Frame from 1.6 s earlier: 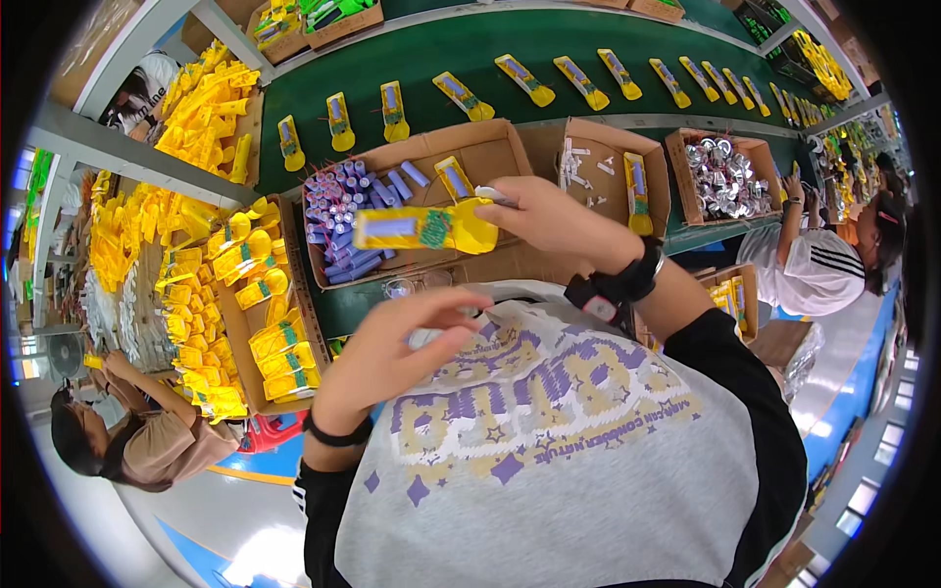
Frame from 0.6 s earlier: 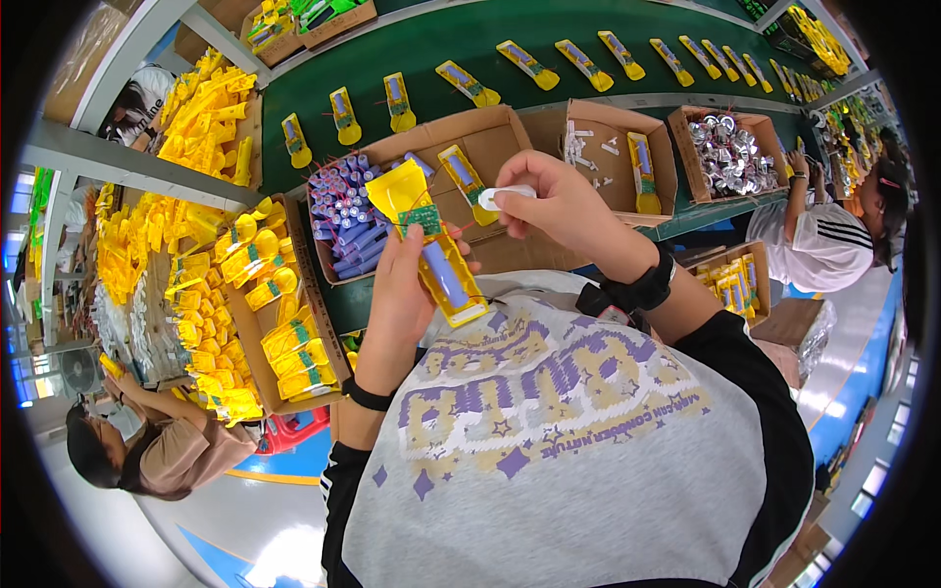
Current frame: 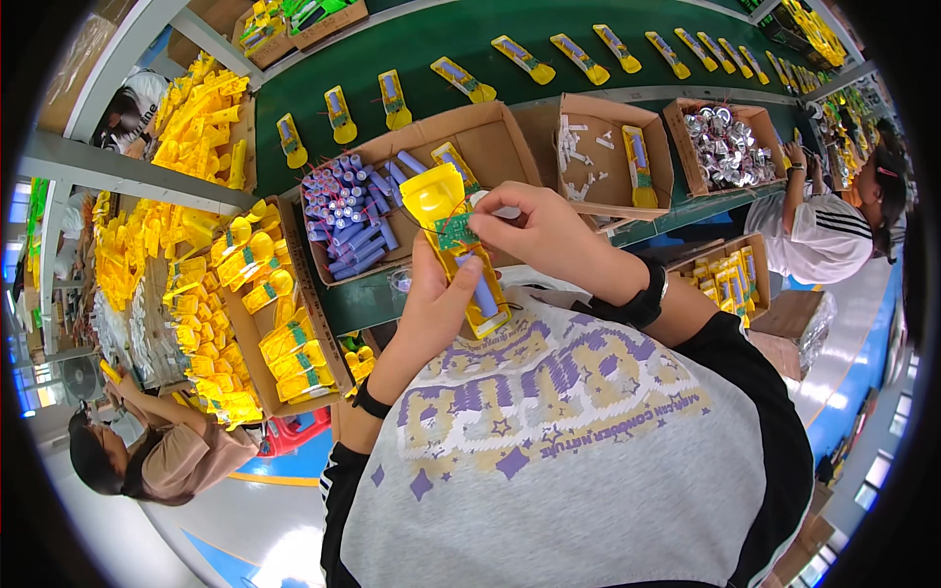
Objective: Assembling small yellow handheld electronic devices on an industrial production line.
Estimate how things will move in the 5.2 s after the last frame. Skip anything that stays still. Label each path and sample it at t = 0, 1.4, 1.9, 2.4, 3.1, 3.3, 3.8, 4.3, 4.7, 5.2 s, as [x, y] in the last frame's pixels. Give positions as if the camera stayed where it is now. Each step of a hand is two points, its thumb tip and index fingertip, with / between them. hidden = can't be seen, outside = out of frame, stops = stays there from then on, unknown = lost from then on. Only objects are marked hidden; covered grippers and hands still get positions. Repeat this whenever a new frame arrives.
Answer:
small white oval port cover: [482, 200] [491, 201] [477, 226] [469, 222] [474, 229] [485, 224] [479, 227] stops
left hand: [474, 257]/[462, 225] [438, 247]/[429, 229] [427, 249]/[416, 244] [416, 228]/[418, 222] [414, 234]/[423, 233] [411, 243]/[424, 242] [423, 257]/[434, 258] [428, 253]/[436, 249] [430, 252]/[438, 248] [429, 261]/[436, 256]
right hand: [482, 222]/[476, 219] [497, 212]/[477, 198] [488, 235]/[488, 221] [467, 235]/[457, 235] [479, 242]/[462, 240] [485, 234]/[464, 232] [497, 239]/[495, 239] [499, 242]/[495, 241] [500, 240]/[490, 240] [500, 249]/[495, 247]

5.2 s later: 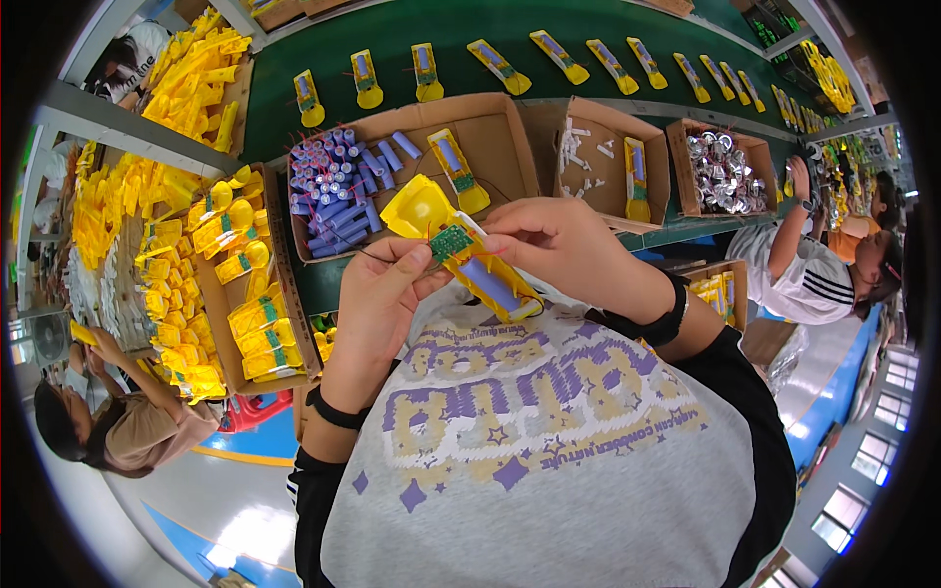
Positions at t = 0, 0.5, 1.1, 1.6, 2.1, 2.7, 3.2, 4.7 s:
yellow device housing with battery and circuit board: [460, 250] [463, 244] [465, 240] [463, 239] [462, 242] [464, 251] [458, 258] [451, 276]
small white oval port cover: [470, 225] [478, 214] [480, 213] [475, 213] [473, 217] [487, 227] [485, 237] [455, 249]
left hand: [418, 251]/[425, 246] [425, 240]/[434, 238] [429, 240]/[437, 237] [431, 242]/[436, 240] [434, 251]/[439, 244] [429, 262]/[379, 202] [445, 269]/[404, 203] [437, 267]/[409, 228]
right hand: [494, 247]/[488, 244] [497, 235]/[487, 226] [501, 234]/[491, 222] [485, 229]/[466, 219] [488, 234]/[464, 218] [504, 248]/[475, 230] [515, 269]/[473, 220] [478, 265]/[453, 238]

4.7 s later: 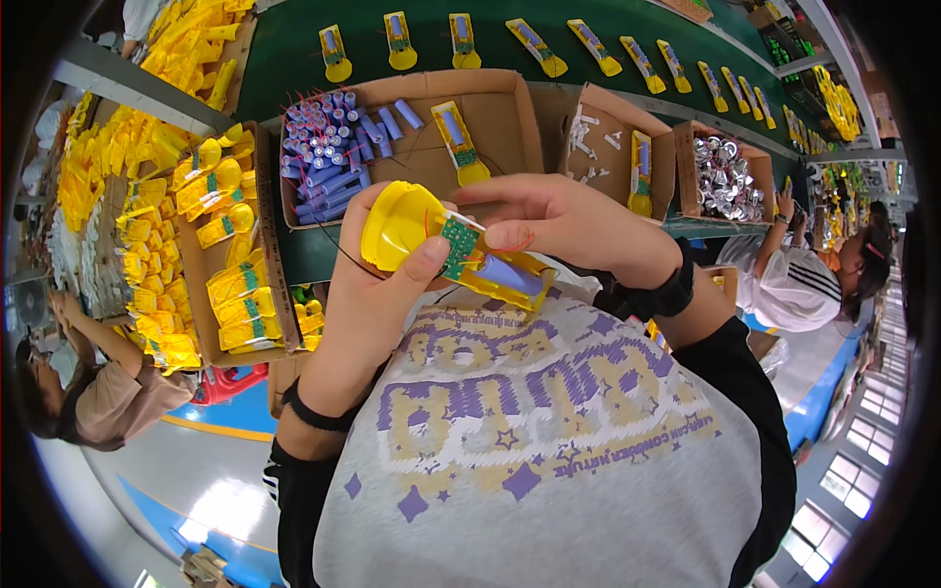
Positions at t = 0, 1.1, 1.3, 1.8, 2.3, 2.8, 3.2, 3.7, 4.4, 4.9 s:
yellow device housing with battery and circuit board: [457, 250] [469, 136] [466, 134] [453, 129] [429, 155] [427, 168] [436, 202] [463, 197] [471, 184] [487, 175]
small white oval port cover: [465, 220] [418, 174] [419, 173] [428, 189] hidden hidden hidden [461, 254] [454, 237] [458, 225]
left hand: [445, 238]/[415, 193] [418, 206]/[453, 177] [442, 214]/[434, 171] [432, 221]/[409, 134] [449, 230]/[450, 176] [450, 237]/[451, 202] [452, 258]/[455, 234] [481, 275]/[470, 227] [481, 267]/[453, 213] [472, 254]/[459, 224]
right hand: [489, 240]/[460, 210] [549, 137]/[527, 98] [513, 164]/[470, 128] [504, 186]/[471, 137] [499, 202]/[475, 171] [501, 219]/[476, 168] [500, 243]/[480, 203] [509, 240]/[487, 206] [492, 250]/[486, 217] [497, 228]/[492, 189]

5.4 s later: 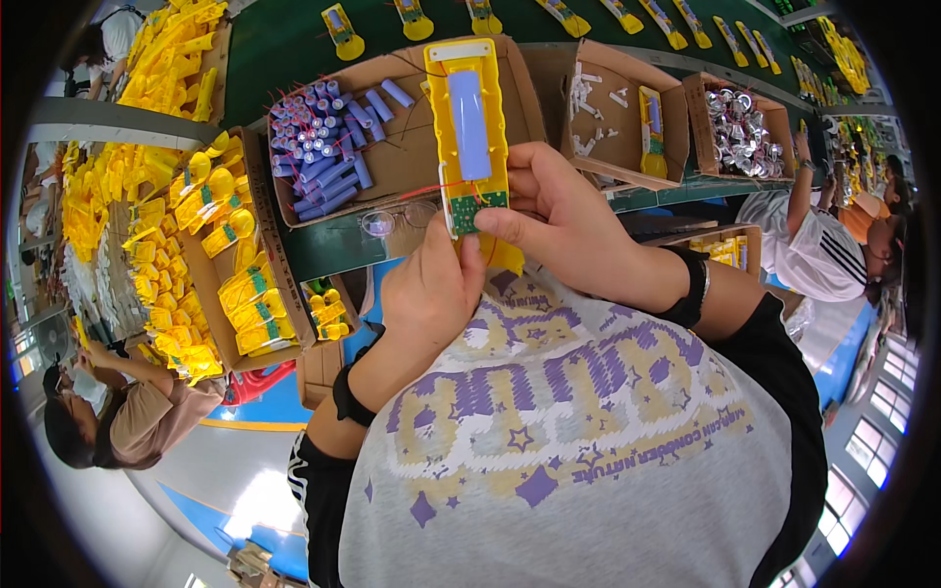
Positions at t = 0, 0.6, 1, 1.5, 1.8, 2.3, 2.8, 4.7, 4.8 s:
yellow device housing with battery and circuit board: [472, 150] [518, 98] [521, 107] [475, 118] [433, 145] [436, 156] [436, 156] [452, 149] [452, 149]
small white oval port cover: [447, 210] [501, 182] [523, 188] [458, 199] [410, 202] [417, 214] [427, 225] [418, 189] [418, 189]
left hand: [466, 238]/[451, 200] [458, 229]/[445, 188] [474, 242]/[491, 214] [494, 256]/[440, 169] [442, 224]/[427, 162] [447, 226]/[441, 166] [457, 240]/[447, 170] [444, 231]/[409, 168] [444, 232]/[409, 168]
right hand: [485, 219]/[484, 170] [533, 188]/[466, 122] [548, 194]/[456, 143] [505, 202]/[468, 136] [488, 218]/[450, 174] [496, 224]/[468, 185] [491, 223]/[465, 184] [489, 198]/[463, 170] [488, 198]/[463, 171]

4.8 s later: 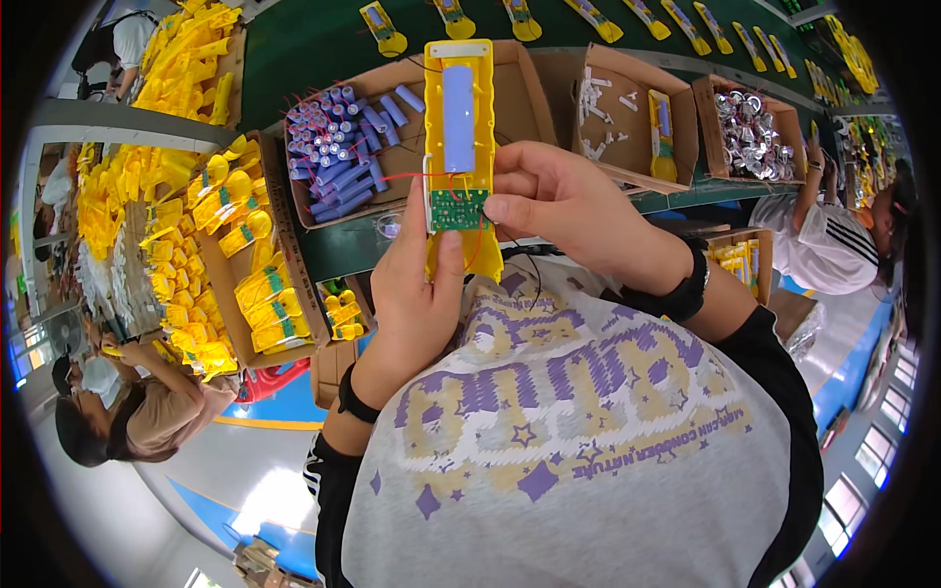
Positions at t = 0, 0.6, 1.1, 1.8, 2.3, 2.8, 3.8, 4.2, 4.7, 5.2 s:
yellow device housing with battery and circuit board: [460, 154] [472, 143] [503, 170] [501, 192] [484, 196] [498, 188] [726, 73] [510, 34] [403, 75] [342, 43]
small white oval port cover: [428, 193] [441, 181] [457, 210] [442, 249] [428, 247] hidden hidden hidden hidden hidden
left hand: [453, 234]/[419, 173] [451, 219]/[434, 166] [446, 245]/[441, 196] [437, 278]/[417, 222] [431, 280]/[407, 219] [436, 263]/[417, 213] [429, 162]/[433, 144] [376, 92]/[365, 71] [386, 75]/[404, 69] [336, 31]/[342, 34]
right hand: [495, 202]/[472, 175] [495, 191]/[473, 166] [548, 81]/[515, 98] [575, 110]/[510, 93] [574, 109]/[504, 95] [559, 102]/[517, 103] [749, 115]/[749, 108] outside [442, 9]/[445, 18] [650, 217]/[642, 210]

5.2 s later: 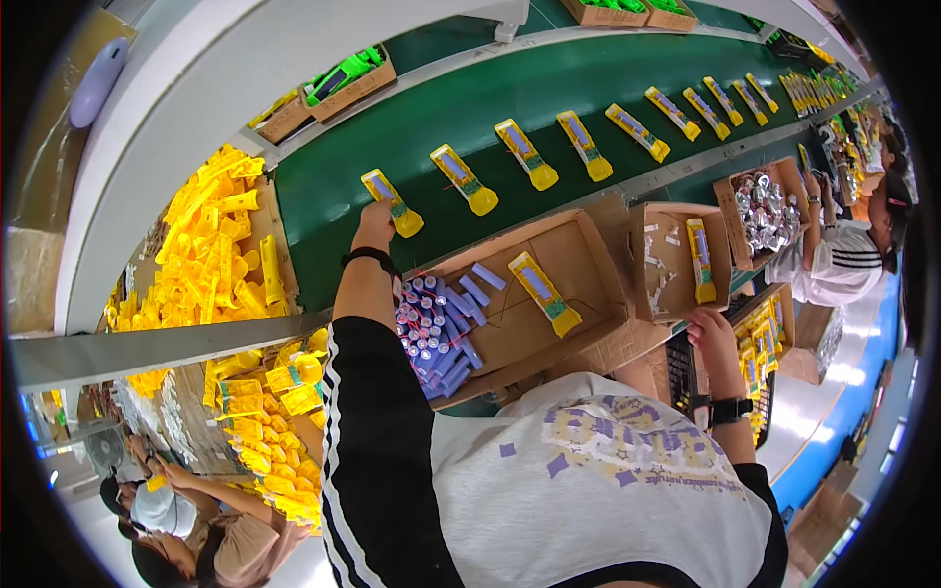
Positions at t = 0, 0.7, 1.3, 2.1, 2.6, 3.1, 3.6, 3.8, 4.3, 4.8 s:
yellow device housing with battery and circuit board: [544, 294] [538, 297] [401, 264] [338, 249] stops
yellow device housing with battery and circuit board: [700, 260] [700, 260] [700, 260] [700, 260] [696, 238] [697, 242] [380, 242] [307, 258] [301, 258] [286, 284]
yellow housing with circuit board, no battery: [337, 407] [337, 407] [337, 407] [337, 407] [337, 407] [337, 407] [342, 413] [341, 412] [329, 430] [365, 432]
left hand: [386, 192]/[389, 193] [385, 337]/[387, 326] [406, 473]/[400, 462] [382, 489]/[376, 482] [367, 455]/[365, 442] [369, 464]/[361, 454] [345, 411]/[352, 411] [345, 405]/[352, 411] [340, 432]/[336, 418] [377, 441]/[372, 419]
right hand: [700, 314]/[692, 310] [556, 316]/[563, 291] [407, 288]/[423, 264] [419, 218]/[423, 206] [680, 243]/[707, 243] [699, 239]/[707, 215] [409, 226]/[419, 210] [312, 254]/[324, 249] [305, 241]/[320, 243] [431, 377]/[428, 361]

